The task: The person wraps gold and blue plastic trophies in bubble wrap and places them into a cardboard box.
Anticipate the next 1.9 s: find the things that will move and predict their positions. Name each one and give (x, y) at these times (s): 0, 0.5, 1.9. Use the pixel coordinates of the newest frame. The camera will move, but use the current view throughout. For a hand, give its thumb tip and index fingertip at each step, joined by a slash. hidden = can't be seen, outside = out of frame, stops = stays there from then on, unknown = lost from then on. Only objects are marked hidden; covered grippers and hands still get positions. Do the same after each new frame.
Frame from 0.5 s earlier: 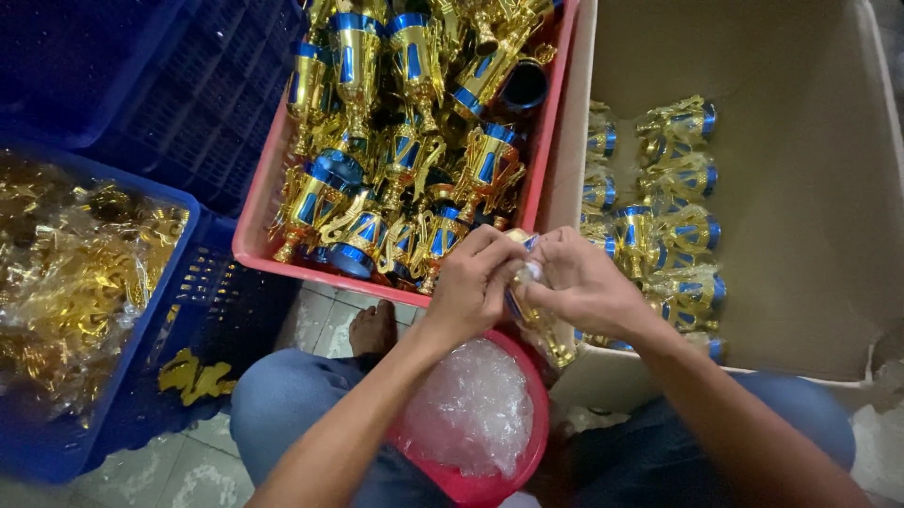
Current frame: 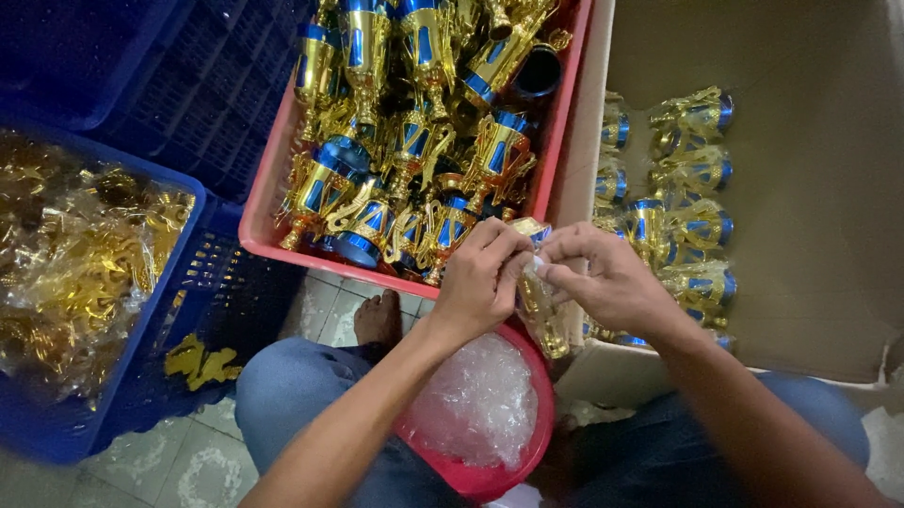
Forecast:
left hand: (530, 252)/(531, 255) (527, 253)/(527, 254) (506, 236)/(517, 250)
right hand: (545, 269)/(540, 269) (544, 275)/(539, 263) (570, 329)/(543, 241)

